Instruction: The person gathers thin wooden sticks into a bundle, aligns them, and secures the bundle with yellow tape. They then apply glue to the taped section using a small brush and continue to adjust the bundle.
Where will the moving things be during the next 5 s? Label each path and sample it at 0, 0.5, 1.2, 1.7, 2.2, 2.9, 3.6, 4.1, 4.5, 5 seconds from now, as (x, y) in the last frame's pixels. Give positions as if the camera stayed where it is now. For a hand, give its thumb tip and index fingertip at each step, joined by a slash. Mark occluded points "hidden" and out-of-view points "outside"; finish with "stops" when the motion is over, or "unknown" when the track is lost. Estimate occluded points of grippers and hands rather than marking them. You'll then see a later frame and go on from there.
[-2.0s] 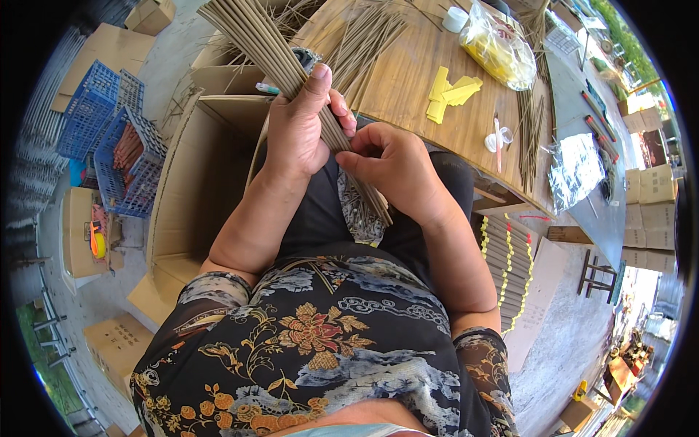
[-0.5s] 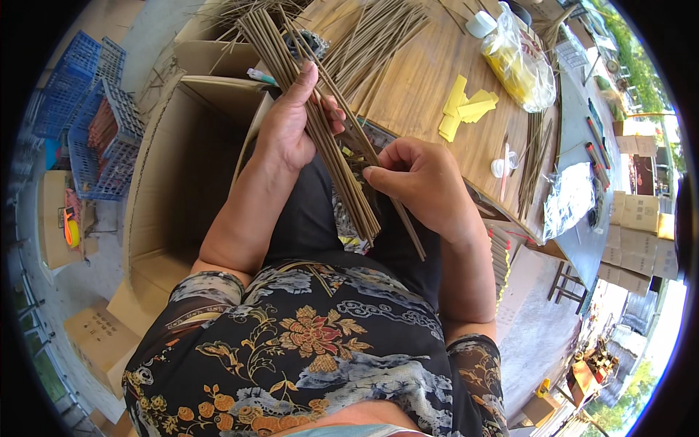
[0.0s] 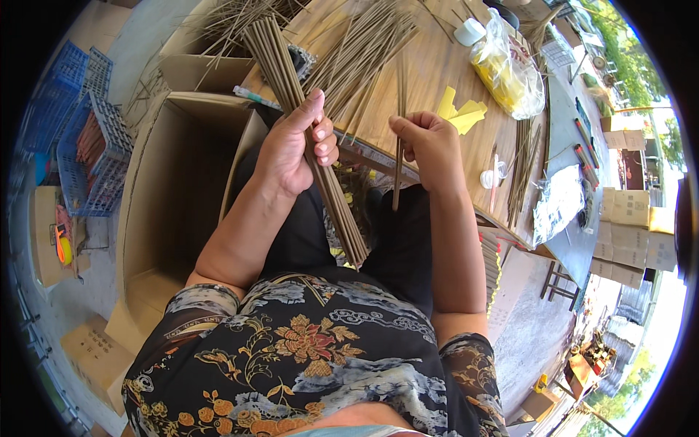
bundle of thin brown sticks: (309, 137) (319, 112) (409, 116) (444, 87) (415, 106) (400, 109) (401, 110) (399, 109) (396, 106) (394, 105)
a few thin brown sticks: (401, 126) (380, 92) hidden hidden hidden hidden hidden hidden hidden hidden
left hand: (313, 91)/(313, 121) (326, 67)/(323, 93) (452, 65)/(437, 83) (496, 105)/(481, 103) (439, 53)/(431, 74) (424, 55)/(413, 75) (424, 54)/(416, 72) (425, 54)/(414, 74) (420, 53)/(412, 72) (416, 47)/(405, 67)
right hand: (394, 122)/(398, 132) (381, 98)/(386, 97) (381, 160)/(394, 159) (401, 118)/(410, 102) (393, 146)/(397, 152) (380, 142)/(388, 155) (379, 143)/(384, 156) (378, 136)/(387, 149) (380, 132)/(389, 146) (373, 142)/(385, 157)

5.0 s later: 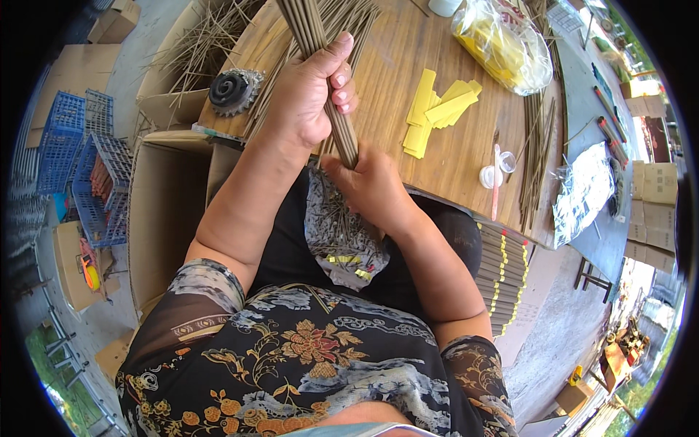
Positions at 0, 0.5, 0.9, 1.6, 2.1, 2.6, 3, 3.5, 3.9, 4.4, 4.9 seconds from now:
bundle of thin brown sticks: (335, 113) (333, 119) (331, 111) (325, 120) (331, 81) (370, 69) (381, 68) (336, 84) (307, 156) (352, 352) (356, 330)
left hand: (343, 35)/(335, 64) (331, 28)/(332, 58) (328, 30)/(331, 53) (311, 18)/(310, 48) (391, 41)/(370, 71) (438, 72)/(406, 84) (437, 78)/(408, 90) (385, 55)/(364, 76) (387, 209)/(360, 204) (378, 336)/(366, 325) (360, 324)/(358, 284)
right hand: (326, 158)/(345, 173) (322, 166)/(336, 175) (335, 157)/(357, 161) (316, 182)/(333, 190) (328, 143)/(339, 120) (344, 114)/(351, 97) (353, 106)/(355, 89) (326, 175)/(335, 175) (305, 258)/(319, 243) outside/(346, 312) (447, 355)/(415, 353)

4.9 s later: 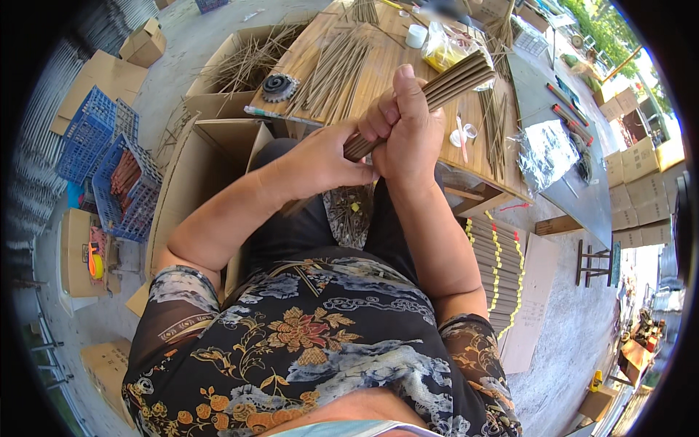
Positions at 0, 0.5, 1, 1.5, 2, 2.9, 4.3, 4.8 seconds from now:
bundle of thin brown sticks: (374, 138) (377, 152) (381, 151) (386, 145) (386, 152) (383, 159) (362, 170) (354, 147)
left hand: (375, 167)/(371, 141) (381, 187)/(378, 183) (384, 181)/(378, 171) (389, 170)/(380, 149) (384, 177)/(380, 169) (375, 194)/(376, 182) (341, 174)/(350, 203) (336, 168)/(340, 192)
right hand: (406, 68)/(403, 101) (400, 80)/(403, 114) (395, 84)/(406, 115) (413, 80)/(417, 113) (412, 93)/(416, 126) (404, 97)/(409, 127) (376, 109)/(379, 136) (382, 71)/(376, 85)

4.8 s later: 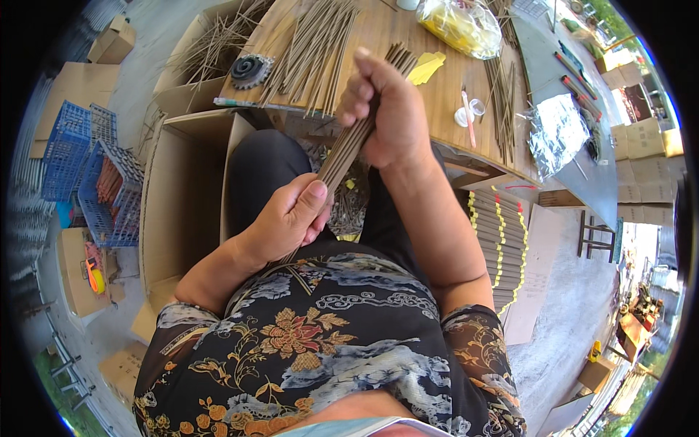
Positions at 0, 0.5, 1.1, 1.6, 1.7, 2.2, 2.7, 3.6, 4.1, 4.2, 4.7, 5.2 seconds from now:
bundle of thin brown sticks: (343, 155) (331, 137) (320, 120) (316, 120) (316, 123) (318, 123) (313, 125) (317, 139) (325, 157) (325, 160) (326, 165) (329, 164)
yellow paper tape strip: hidden hidden hidden hidden hidden hidden (393, 91) (367, 172) (333, 187) (328, 189) (324, 180) (327, 182)
stack of yellow paper strips: (400, 76) (396, 71) (393, 84) (396, 92) stops
right hand: (374, 51)/(366, 70) (384, 92)/(396, 77) (385, 89)/(389, 83) (405, 139)/(366, 136) (444, 209)/(376, 196) (451, 246)/(382, 225) (373, 122)/(383, 92) (358, 154)/(348, 149) (334, 186)/(333, 190) (332, 188)/(332, 191) (327, 183)/(337, 193) (328, 183)/(342, 195)

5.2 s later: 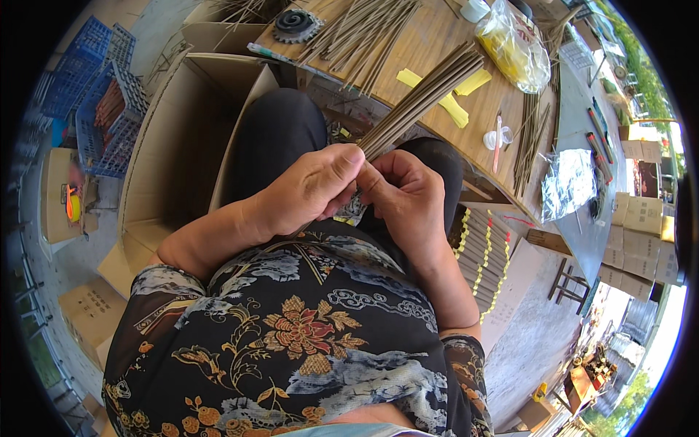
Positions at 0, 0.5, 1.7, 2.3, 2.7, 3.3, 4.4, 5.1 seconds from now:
bundle of thin brown sticks: (367, 147) (371, 150) (370, 147) (388, 167) (398, 176) (398, 182) (399, 174) (384, 159)
yellow paper tape strip: (358, 165) (361, 167) (359, 156) (352, 161) (364, 175) (365, 181) (381, 195) (364, 152)
left hand: (353, 146)/(366, 185) (353, 149)/(365, 181) (356, 157)/(365, 144) (369, 173)/(386, 149) (377, 182)/(369, 125) (374, 181)/(374, 139) (378, 172)/(381, 149) (372, 168)/(359, 122)
right hand: (360, 167)/(368, 183) (364, 172)/(371, 182) (366, 177)/(365, 183) (379, 196)/(365, 187) (385, 206)/(372, 188) (383, 213)/(380, 176) (387, 207)/(393, 211) (377, 187)/(383, 185)

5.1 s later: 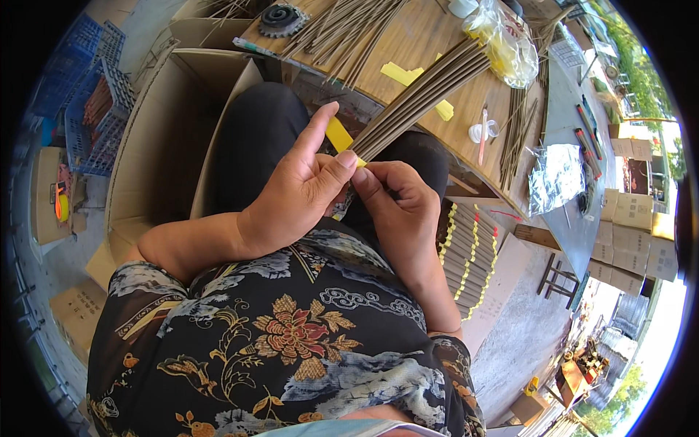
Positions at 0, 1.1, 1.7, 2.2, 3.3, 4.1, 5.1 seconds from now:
bundle of thin brown sticks: (364, 150) (390, 184) (394, 187) (398, 186) (400, 174) (398, 148) (397, 159)
yellow paper tape strip: (343, 142) (349, 169) (354, 182) (363, 189) (363, 193) (380, 176) (376, 170)
left hand: (351, 157)/(339, 113) (368, 180)/(385, 190) (372, 200)/(385, 195) (377, 201)/(380, 201) (367, 199)/(381, 159) (351, 170)/(383, 132) (380, 200)/(400, 147)
right hand: (356, 178)/(363, 176) (377, 217)/(364, 179) (381, 189)/(387, 186) (384, 189)/(385, 183) (384, 173)/(385, 171) (389, 149)/(384, 161) (388, 186)/(397, 135)

